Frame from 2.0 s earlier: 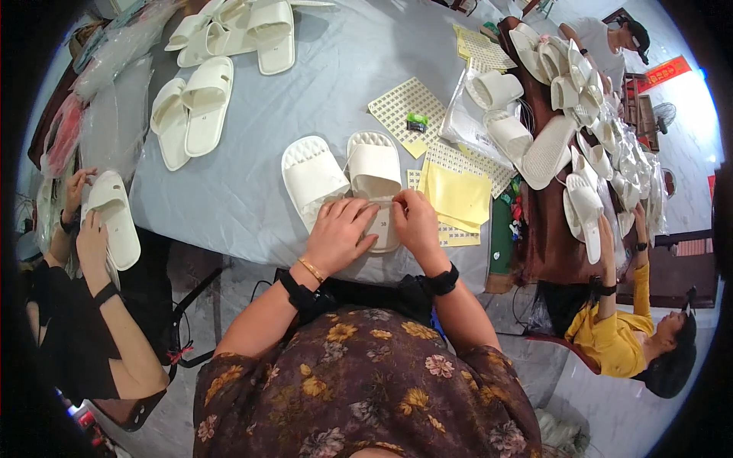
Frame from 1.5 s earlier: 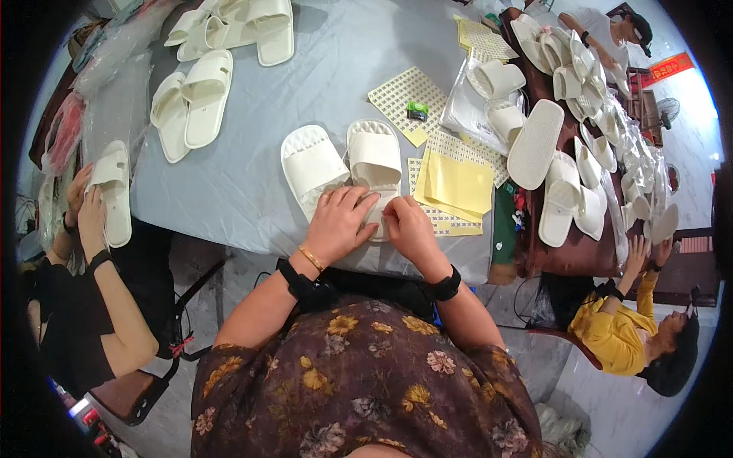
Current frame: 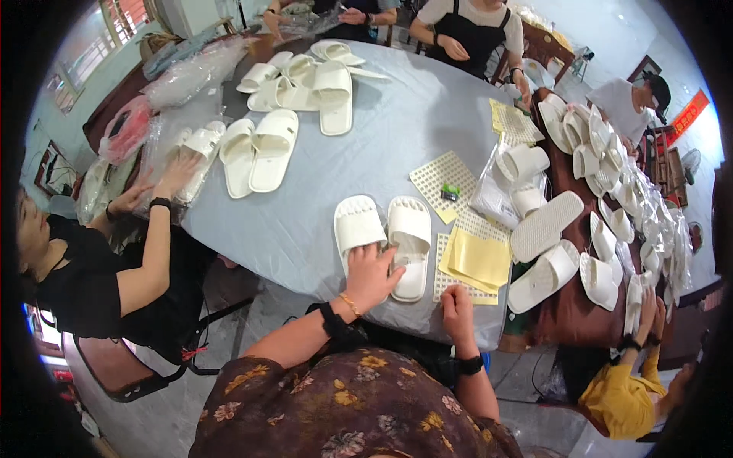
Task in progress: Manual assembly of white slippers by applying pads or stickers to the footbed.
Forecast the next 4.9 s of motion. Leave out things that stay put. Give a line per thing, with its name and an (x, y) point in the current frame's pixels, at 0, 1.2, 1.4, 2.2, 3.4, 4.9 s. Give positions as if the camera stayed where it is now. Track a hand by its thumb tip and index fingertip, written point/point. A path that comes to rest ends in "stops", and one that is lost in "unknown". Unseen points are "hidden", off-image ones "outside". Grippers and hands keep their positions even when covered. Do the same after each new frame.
white slipper: (359, 238) (268, 157) stops
white slipper: (409, 246) (306, 160) stops
white slipper: (546, 226) (546, 226) (550, 215) (365, 216) (356, 233) (365, 239)
white slipper: (544, 276) (573, 266) (600, 242) (420, 219) (407, 245) (408, 248)
left hand: (401, 268)/(394, 250) (353, 253)/(351, 234) (375, 266)/(376, 238) (379, 260)/(345, 209) (396, 286)/(399, 264) (401, 271)/(396, 247)
right hand: (446, 293)/(446, 298) (572, 261)/(572, 256) (600, 256)/(598, 250) (477, 254)/(465, 241) (413, 260)/(414, 262) (439, 270)/(442, 272)

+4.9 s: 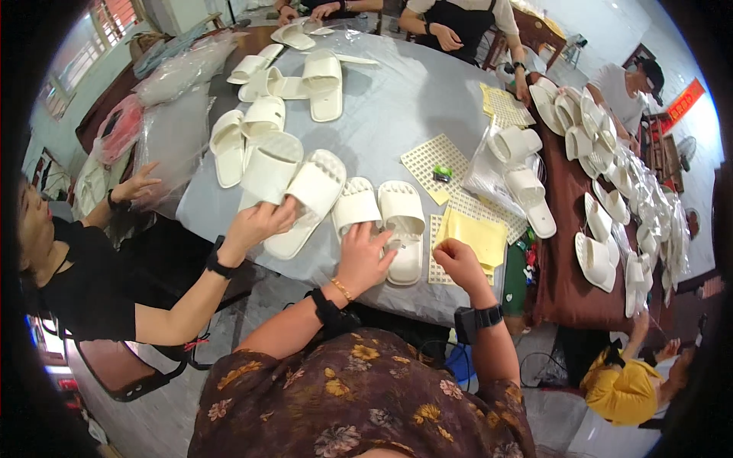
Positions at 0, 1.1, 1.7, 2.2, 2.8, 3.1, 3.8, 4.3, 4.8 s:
white slipper: (359, 222) (282, 136) stops
white slipper: (402, 230) (318, 121) stops
white slipper: (598, 219) (598, 219) (598, 219) (608, 211) (413, 206) (396, 225) (394, 214) (390, 223) (391, 221)
white slipper: (596, 261) (596, 261) (582, 237) (584, 227) (371, 222) (339, 223) (341, 215) (337, 225) (336, 223)
left hand: (395, 253)/(390, 230) (301, 194)/(295, 174) (333, 253)/(331, 235) (341, 265)/(337, 248) (363, 252)/(342, 213) (349, 256)/(336, 223) (392, 265)/(398, 237) (394, 275)/(397, 244) (397, 274)/(400, 245)
right hand: (434, 252)/(438, 254) (548, 258)/(550, 257) (596, 236)/(595, 237) (605, 232)/(605, 228) (415, 238)/(414, 212) (422, 256)/(431, 234) (405, 263)/(409, 238) (466, 243)/(469, 235) (451, 247)/(453, 234)

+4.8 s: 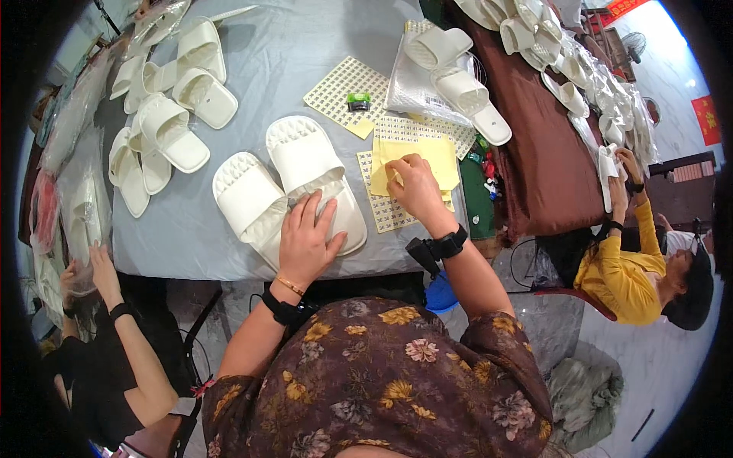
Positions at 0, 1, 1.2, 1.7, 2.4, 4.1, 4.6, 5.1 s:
yellow sticker sheet: (418, 163) (424, 163) (418, 164) (421, 162) (419, 165) (419, 152) (413, 150) (411, 140)
right hand: (394, 183)/(391, 167) (402, 188)/(404, 173) (398, 193)/(409, 164) (413, 189)/(418, 163) (427, 200)/(429, 188) (447, 179)/(450, 166) (436, 180)/(439, 165) (418, 185)/(422, 163)

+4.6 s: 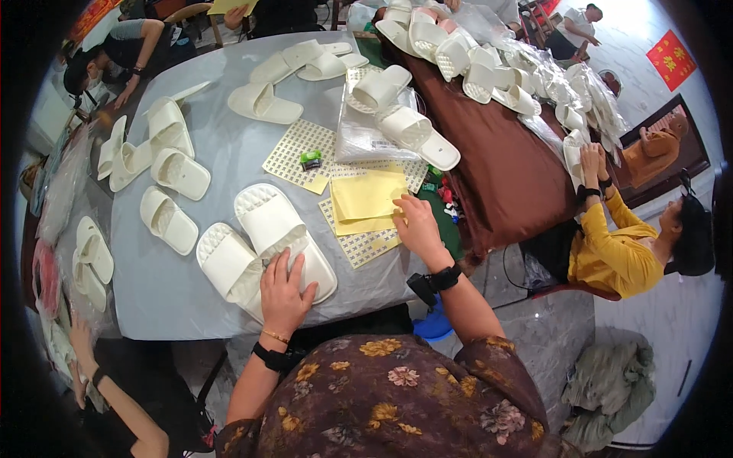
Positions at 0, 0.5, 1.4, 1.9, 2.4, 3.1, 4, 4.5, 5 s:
yellow sticker sheet: (370, 194) (366, 184) (371, 186) (386, 193) (366, 188) (385, 181) (378, 190) (391, 188) (391, 188)
right hand: (398, 217)/(397, 202) (381, 225)/(381, 203) (378, 226)/(378, 219) (430, 182)/(430, 179) (420, 202)/(409, 194) (400, 199)/(388, 190) (388, 204)/(377, 197) (344, 182)/(345, 179) (346, 183)/(346, 180)

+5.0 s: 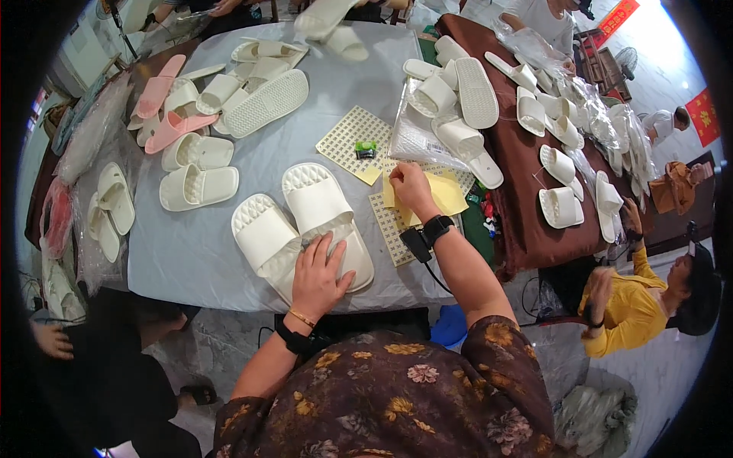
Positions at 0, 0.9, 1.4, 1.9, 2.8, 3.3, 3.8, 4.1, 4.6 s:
white slipper: (326, 223) (326, 223) (326, 223) (326, 223) (324, 218) (324, 219) (330, 225) (328, 223) (241, 158)
white slipper: (268, 243) (268, 243) (268, 243) (268, 243) (270, 245) (269, 246) (273, 246) (272, 244) (183, 168)
left hand: (351, 274)/(342, 243) (350, 274)/(341, 243) (350, 274)/(342, 243) (350, 274)/(342, 243) (351, 272)/(332, 235) (352, 272)/(333, 235) (334, 265)/(323, 247) (336, 241)/(311, 228) (252, 167)/(223, 158)
right hand: (393, 179)/(393, 176) (393, 179)/(392, 177) (393, 178)/(393, 174) (396, 183)/(395, 178) (347, 241)/(349, 238) (347, 234)/(350, 223) (397, 222)/(399, 218) (431, 240)/(431, 233) (435, 239)/(436, 233)

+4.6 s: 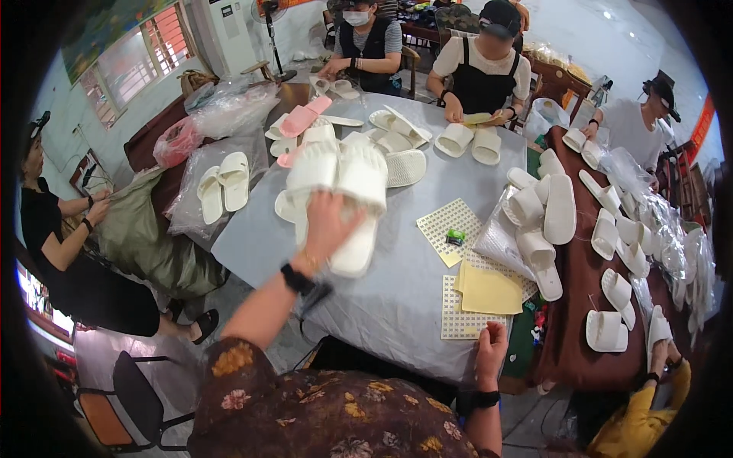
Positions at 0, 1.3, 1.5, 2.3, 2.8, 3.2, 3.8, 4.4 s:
white slipper: (359, 204) (347, 159) stops
white slipper: (312, 190) (298, 149) stops
white slipper: (619, 295) (619, 295) (619, 295) (619, 295) (570, 259) (449, 285) (445, 294) (446, 286)
white slipper: (606, 331) (606, 331) (606, 331) (617, 339) (535, 279) (399, 284) (399, 280) (397, 275)
left hand: (364, 214)/(344, 198) (372, 310)/(369, 294) (357, 309)/(356, 291) (370, 314)/(367, 297) (376, 309)/(375, 287) (365, 306)/(363, 281) (399, 333)/(403, 310) (431, 337)/(443, 312)

